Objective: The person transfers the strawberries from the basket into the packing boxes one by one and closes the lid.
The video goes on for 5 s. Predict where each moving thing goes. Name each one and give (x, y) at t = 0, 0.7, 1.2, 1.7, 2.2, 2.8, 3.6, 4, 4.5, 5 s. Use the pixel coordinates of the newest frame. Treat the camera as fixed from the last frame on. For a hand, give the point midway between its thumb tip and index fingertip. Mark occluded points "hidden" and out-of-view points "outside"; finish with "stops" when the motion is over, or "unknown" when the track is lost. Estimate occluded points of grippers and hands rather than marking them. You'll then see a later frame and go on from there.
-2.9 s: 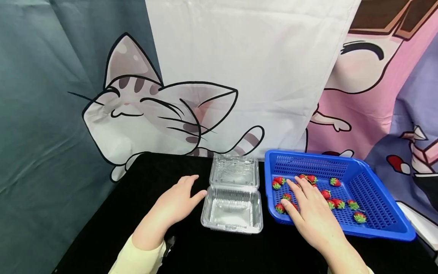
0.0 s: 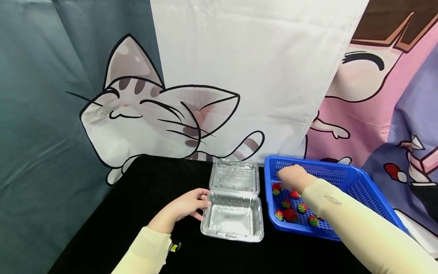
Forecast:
red strawberry: (277, 186) (276, 186) (278, 186) (280, 175) (241, 189) (217, 212) stops
right hand: (282, 185) (279, 188) (281, 187) (283, 178) (242, 194) (220, 217) (218, 211) (238, 182) (280, 169) (300, 182)

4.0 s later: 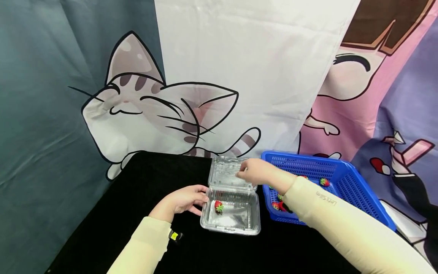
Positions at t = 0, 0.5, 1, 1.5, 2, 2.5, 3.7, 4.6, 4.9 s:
red strawberry: (295, 179) (295, 179) (295, 179) (295, 179) hidden hidden (276, 163) (220, 214) (217, 215)
right hand: (238, 175) (276, 163) (295, 175) (296, 180) (295, 182) (292, 177) (277, 167) (222, 218) (219, 219)

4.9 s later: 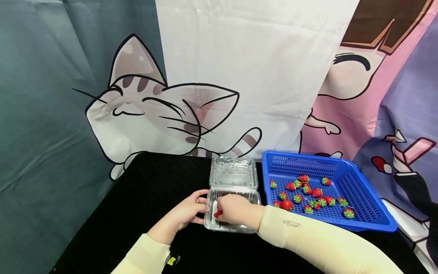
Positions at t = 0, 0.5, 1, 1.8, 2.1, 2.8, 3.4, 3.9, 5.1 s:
red strawberry: (273, 183) (273, 183) (273, 183) (273, 183) (273, 183) (273, 185) (272, 184) (275, 172) (222, 219)
right hand: (220, 217) (216, 216) (222, 201) (273, 167) (276, 177) (272, 188) (272, 188) (276, 177) (223, 224)

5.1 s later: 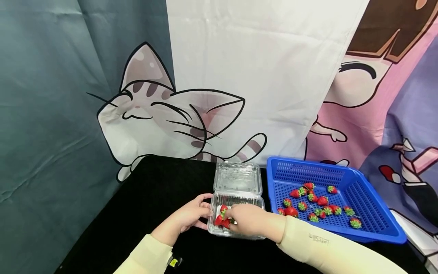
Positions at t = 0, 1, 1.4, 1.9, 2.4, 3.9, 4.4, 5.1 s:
right hand: (227, 228) (225, 229) (225, 223) (243, 188) (283, 167) unknown

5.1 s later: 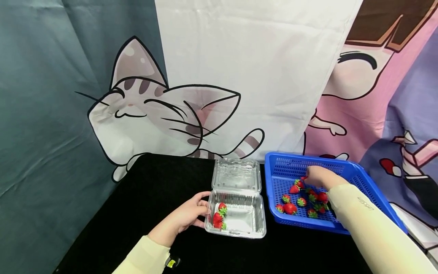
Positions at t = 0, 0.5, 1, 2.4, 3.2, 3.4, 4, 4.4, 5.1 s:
red strawberry: (305, 180) (287, 167) (245, 192) (232, 225) stops
right hand: (308, 182) (287, 171) (244, 197) (233, 221) (257, 179) (269, 171) (289, 183) (295, 191) (295, 191)

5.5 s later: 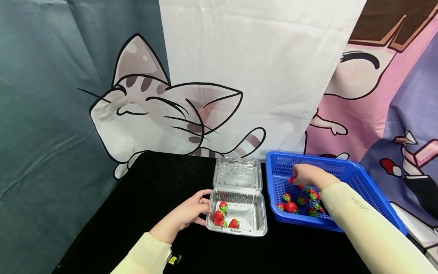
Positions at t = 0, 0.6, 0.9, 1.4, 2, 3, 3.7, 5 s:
red strawberry: (293, 180) (276, 168) (250, 191) (234, 214) (230, 216) stops
right hand: (295, 183) (276, 173) (251, 194) (236, 217) (230, 219) (237, 190) (286, 166) (298, 184)

